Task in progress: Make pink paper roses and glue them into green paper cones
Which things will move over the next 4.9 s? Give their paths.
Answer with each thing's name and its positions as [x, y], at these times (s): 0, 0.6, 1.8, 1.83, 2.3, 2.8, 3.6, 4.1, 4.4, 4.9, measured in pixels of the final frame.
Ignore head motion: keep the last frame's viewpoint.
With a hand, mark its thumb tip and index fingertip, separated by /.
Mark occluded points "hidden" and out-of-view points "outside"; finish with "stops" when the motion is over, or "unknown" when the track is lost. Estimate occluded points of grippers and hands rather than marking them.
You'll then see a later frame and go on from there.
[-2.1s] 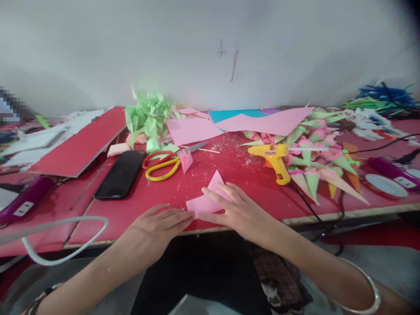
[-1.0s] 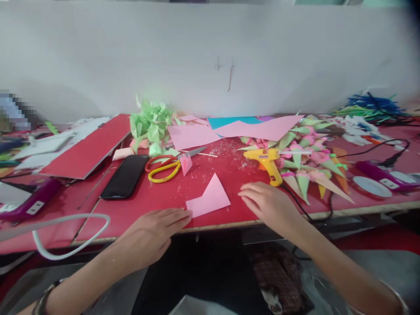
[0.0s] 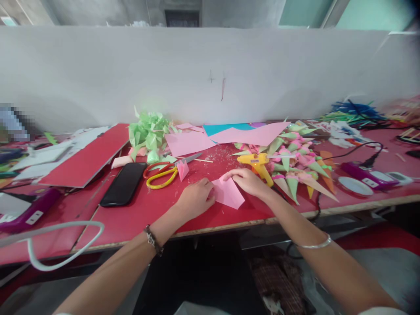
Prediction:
pink folding paper square: [227, 192] [227, 194] [225, 199] [226, 199] [216, 194] [207, 190] [210, 195] [206, 212] [205, 211] [202, 201]
pink paper strip: hidden hidden [256, 198] [258, 197] [213, 168] [192, 162] [164, 154] stops
left hand: [213, 196]/[213, 191] [219, 193]/[218, 182] [220, 192]/[218, 182] [220, 192]/[218, 183] [208, 174]/[203, 182] unknown
right hand: [233, 177]/[223, 183] [231, 186]/[226, 184] [257, 200]/[252, 199] [259, 199]/[254, 198] [225, 180]/[230, 163] [212, 200]/[216, 175] [219, 193]/[217, 194] [223, 208]/[215, 211] [220, 215]/[215, 216] [214, 198]/[218, 208]

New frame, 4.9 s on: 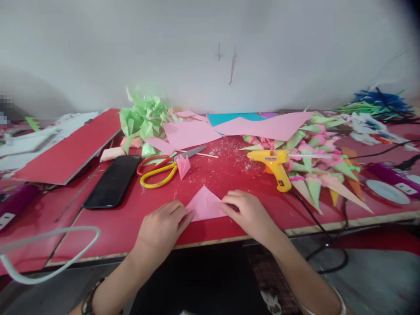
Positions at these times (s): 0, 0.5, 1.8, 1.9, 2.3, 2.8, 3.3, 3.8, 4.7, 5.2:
pink folding paper square: [205, 206] [204, 206] [202, 207] [201, 208] [199, 209] [199, 208] [198, 207] [196, 206] [200, 206] [199, 195]
left hand: [190, 211]/[182, 220] [190, 208]/[181, 220] [184, 218]/[175, 229] [184, 215]/[173, 228] [182, 213]/[172, 226] [184, 211]/[171, 225] [179, 221]/[190, 212] [174, 222]/[190, 207] [175, 222]/[186, 200] [184, 202]/[185, 200]
right hand: [220, 203]/[225, 214] [223, 200]/[228, 210] [219, 204]/[229, 216] [217, 204]/[230, 215] [214, 200]/[231, 211] [215, 198]/[228, 211] [214, 202]/[211, 201] [200, 240]/[193, 222] [244, 226]/[236, 212] [217, 206]/[217, 204]

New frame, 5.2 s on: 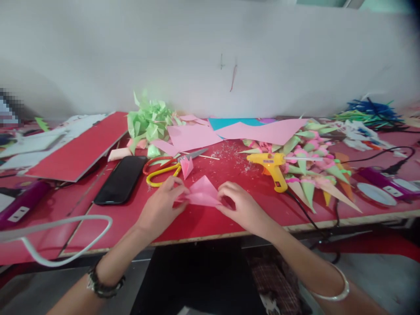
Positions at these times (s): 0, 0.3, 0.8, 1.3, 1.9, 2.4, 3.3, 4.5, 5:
pink folding paper square: [202, 192] [202, 169] [191, 153] [190, 149] [192, 147] [193, 153] [195, 155] [198, 152] [199, 152]
left hand: [188, 200]/[189, 198] [184, 165]/[188, 169] [180, 155]/[173, 159] [178, 150]/[175, 141] [191, 157]/[191, 159] [193, 162]/[195, 162] [192, 164]/[189, 172] unknown
right hand: [218, 203]/[219, 202] [215, 173]/[205, 174] [204, 155]/[207, 159] [205, 155]/[208, 149] [197, 157]/[197, 161] [195, 162]/[193, 160] [197, 163]/[193, 163] [199, 161]/[197, 154] [201, 160]/[199, 154]

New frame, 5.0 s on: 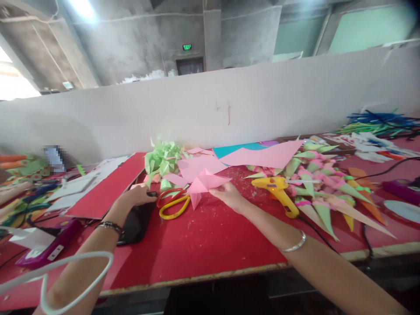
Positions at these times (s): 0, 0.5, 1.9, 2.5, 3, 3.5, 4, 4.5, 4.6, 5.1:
pink folding paper square: [206, 182] [206, 181] [208, 181] [204, 185] [201, 185] [209, 193] [210, 186] [205, 186] stops
right hand: [209, 190]/[206, 184] [208, 189]/[207, 184] [207, 188]/[206, 187] [210, 184]/[211, 185] [211, 184]/[214, 187] [209, 188]/[211, 198] [211, 183]/[214, 193] [209, 188]/[212, 194] [208, 191]/[209, 193] [211, 195]/[204, 190]

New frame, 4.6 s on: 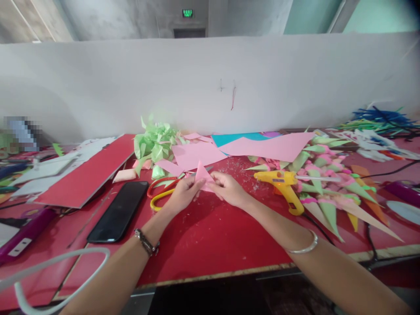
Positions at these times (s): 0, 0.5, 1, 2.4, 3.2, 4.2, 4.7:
left hand: [207, 180]/[199, 193] [201, 177]/[192, 194] [201, 178]/[192, 195] [206, 181]/[197, 199] [202, 175]/[198, 189] [211, 187]/[212, 197] [213, 190]/[216, 200]
right hand: [206, 183]/[207, 185] [210, 188]/[202, 182] [207, 193]/[201, 182] [209, 178]/[205, 181] [209, 186]/[199, 179] [209, 180]/[215, 181] [207, 185]/[209, 185]

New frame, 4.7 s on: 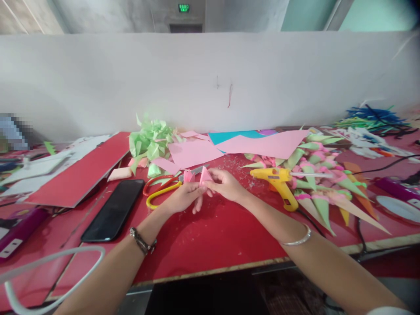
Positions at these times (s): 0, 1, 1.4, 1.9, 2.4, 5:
pink folding paper square: [205, 178] [206, 178] [203, 174] [199, 179] [196, 188] [167, 167]
left hand: [209, 188]/[212, 197] [209, 188]/[211, 199] [207, 183]/[205, 194] [199, 175]/[198, 192] [194, 172]/[191, 190] [174, 163]/[172, 172]
right hand: [203, 183]/[205, 182] [206, 173]/[210, 189] [205, 176]/[211, 187] [203, 182]/[208, 192] [200, 188]/[206, 198] [220, 179]/[225, 184]

